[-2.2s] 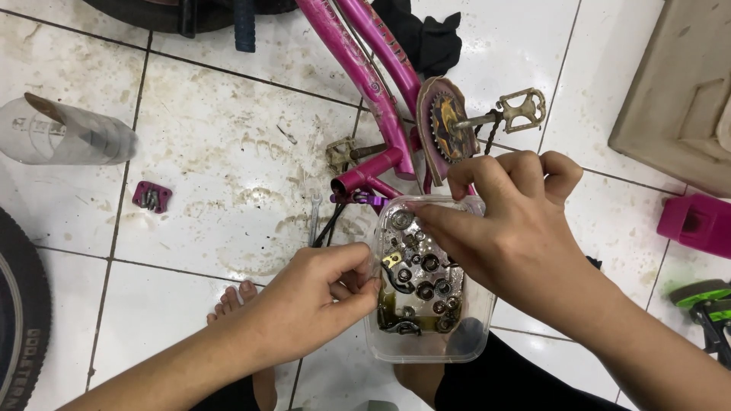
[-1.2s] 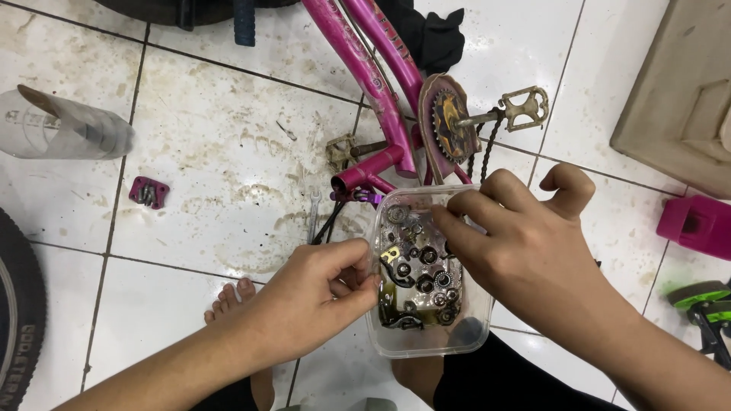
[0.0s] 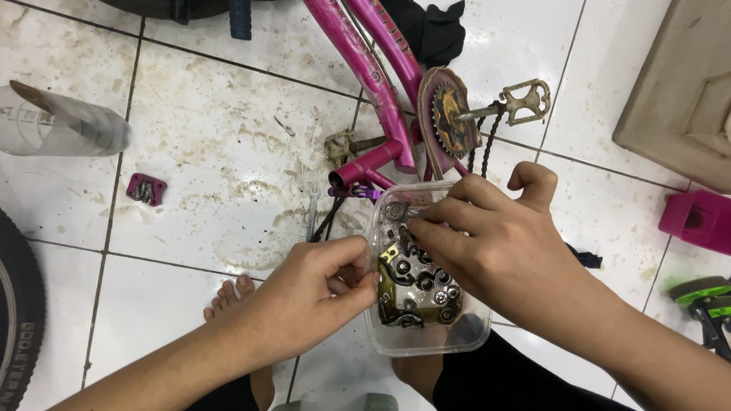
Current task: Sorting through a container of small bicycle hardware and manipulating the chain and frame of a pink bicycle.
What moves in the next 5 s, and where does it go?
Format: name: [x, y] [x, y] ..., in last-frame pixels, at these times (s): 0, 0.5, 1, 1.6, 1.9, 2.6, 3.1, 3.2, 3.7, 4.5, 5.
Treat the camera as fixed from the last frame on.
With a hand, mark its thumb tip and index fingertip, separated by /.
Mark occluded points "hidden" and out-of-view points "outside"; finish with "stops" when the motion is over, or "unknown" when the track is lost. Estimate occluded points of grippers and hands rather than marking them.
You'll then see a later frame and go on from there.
clear plastic container of hardware: [428, 269] [431, 269] [429, 256] [399, 255] [376, 268] [327, 269] [287, 226] [278, 218] [261, 215] stops
small metal nut: hidden hidden [466, 222] [470, 233] [455, 253] hidden hidden hidden hidden [480, 268] [461, 286]
left hand: [370, 287]/[357, 297] [370, 286]/[359, 296] [368, 277]/[352, 289] [338, 276]/[329, 286] [322, 285]/[320, 292] [292, 283]/[285, 287] [261, 244]/[254, 247] [254, 237]/[249, 239] [243, 225]/[234, 230] [341, 264]/[335, 256] [373, 272]/[377, 269]
right hand: [436, 255]/[416, 231] [438, 254]/[427, 234] [472, 239]/[475, 222] [473, 252]/[480, 226] [463, 269]/[464, 247] [398, 342]/[397, 337] [391, 281]/[385, 274] [391, 274]/[385, 267] [388, 279]/[382, 272] [492, 284]/[485, 266] [470, 294]/[461, 291]

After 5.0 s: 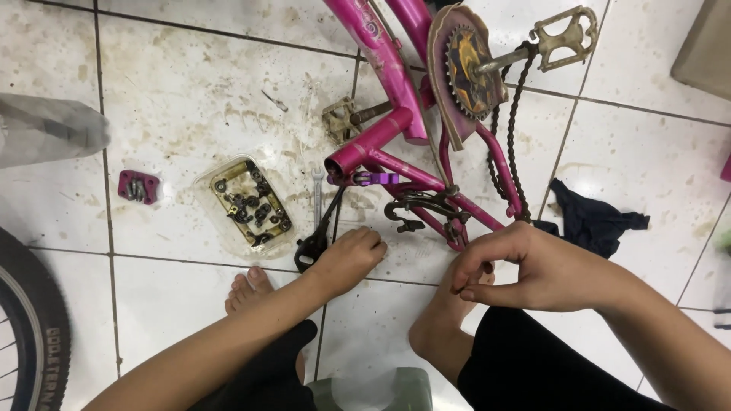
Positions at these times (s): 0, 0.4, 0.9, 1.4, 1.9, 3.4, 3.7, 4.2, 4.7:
small metal nut: [459, 291] [451, 279] [439, 264] [428, 248] hidden hidden hidden hidden hidden
rusty brake caliper: [420, 207] [420, 207] [420, 207] [420, 207] [420, 207] [415, 215] [412, 216] [411, 223] [414, 214]
left hand: [372, 254]/[376, 251] [366, 255]/[376, 250] [416, 293]/[422, 288] [413, 267]/[414, 269] [380, 247]/[384, 219] [391, 221]/[395, 195] [385, 221]/[394, 187] [379, 226]/[378, 209] [376, 224]/[372, 216]
right hand: [469, 300]/[459, 296] [477, 290]/[468, 286] [463, 253]/[441, 275] [439, 254]/[431, 256] [425, 188]/[416, 181] [420, 186]/[415, 192] [412, 181]/[409, 190] [432, 189]/[424, 171] [429, 191]/[414, 185]

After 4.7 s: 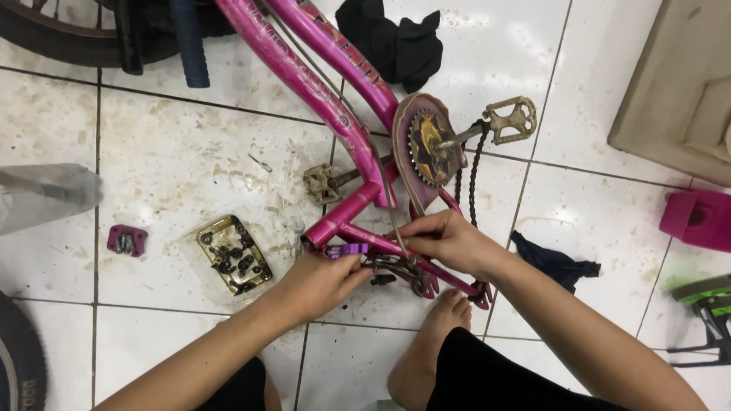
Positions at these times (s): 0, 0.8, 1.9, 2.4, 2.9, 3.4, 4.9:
pink bicycle frame: [377, 180] [387, 181] [382, 172] [375, 167] [372, 168] [405, 152] [428, 133]
rusty brake caliper: [394, 267] [404, 245] [400, 248] [390, 251] [385, 257] [386, 237] [358, 187]
left hand: [361, 274]/[358, 266] [370, 285]/[379, 258] [363, 258]/[371, 242] [360, 249]/[371, 232] [356, 246]/[364, 238] [362, 217]/[368, 212] [326, 193]/[364, 154]
right hand: [409, 245]/[396, 239] [413, 256]/[396, 262] [438, 235]/[433, 228] [385, 54]/[375, 55] [347, 76]/[353, 58] [418, 60]/[424, 49] [440, 219]/[418, 215]

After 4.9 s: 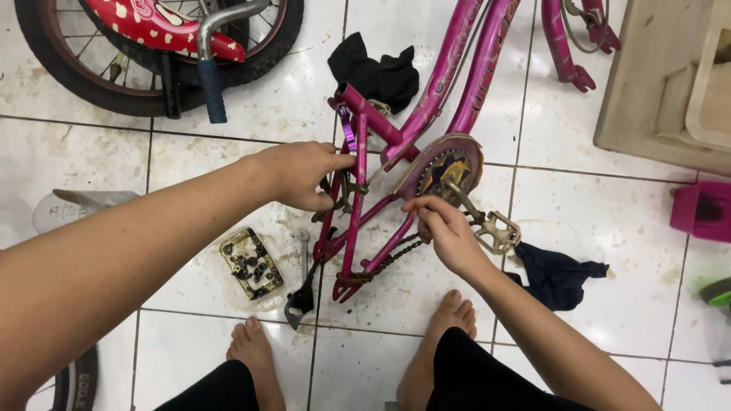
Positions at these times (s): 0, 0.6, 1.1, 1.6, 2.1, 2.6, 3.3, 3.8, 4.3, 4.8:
left hand: [322, 196]/[356, 161] [371, 202]/[349, 159] [369, 214]/[352, 169] [369, 202]/[353, 171] stops
right hand: [426, 212]/[406, 210] [387, 193]/[386, 182] [376, 212]/[375, 200] [373, 193]/[372, 184] [359, 212]/[356, 209] [367, 180]/[365, 178] [368, 171]/[364, 167] [369, 174]/[366, 174] [370, 173]/[365, 174] [366, 166]/[361, 171]

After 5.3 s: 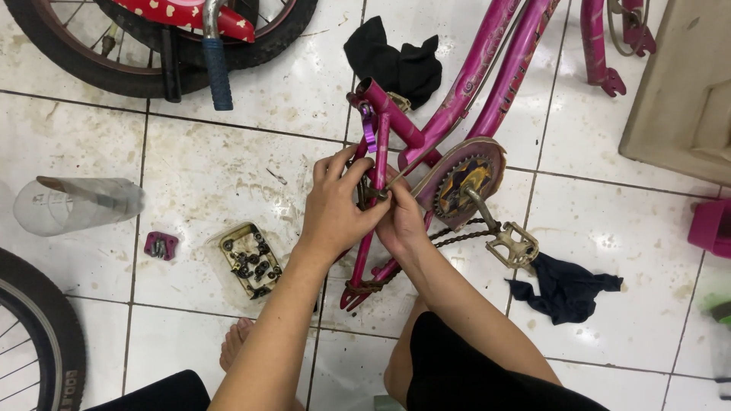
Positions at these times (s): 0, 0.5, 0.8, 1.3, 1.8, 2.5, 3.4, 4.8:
right hand: [385, 173]/[379, 164] [384, 169]/[379, 173] [384, 169]/[379, 174] [384, 166]/[381, 169] [387, 169]/[382, 176] [385, 176]/[383, 163] [391, 199]/[379, 175] [382, 207]/[377, 169]

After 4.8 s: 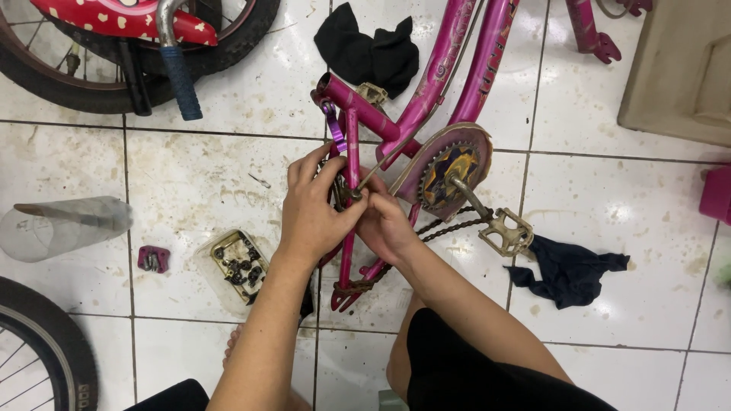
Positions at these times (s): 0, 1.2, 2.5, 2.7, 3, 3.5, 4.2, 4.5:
rusty brake caliper: [340, 193] [337, 186] [339, 177] [336, 177] [339, 183] stops
left hand: [365, 197]/[347, 166] [368, 199]/[330, 150] [337, 176]/[333, 151] [339, 175]/[335, 151] [334, 177]/[344, 154] stops
right hand: [361, 206]/[353, 168] [361, 194]/[355, 159] [361, 158]/[355, 162] [361, 161]/[357, 168] [355, 163]/[354, 169] [362, 171]/[358, 164] [360, 167]/[354, 165] [364, 164]/[357, 158]

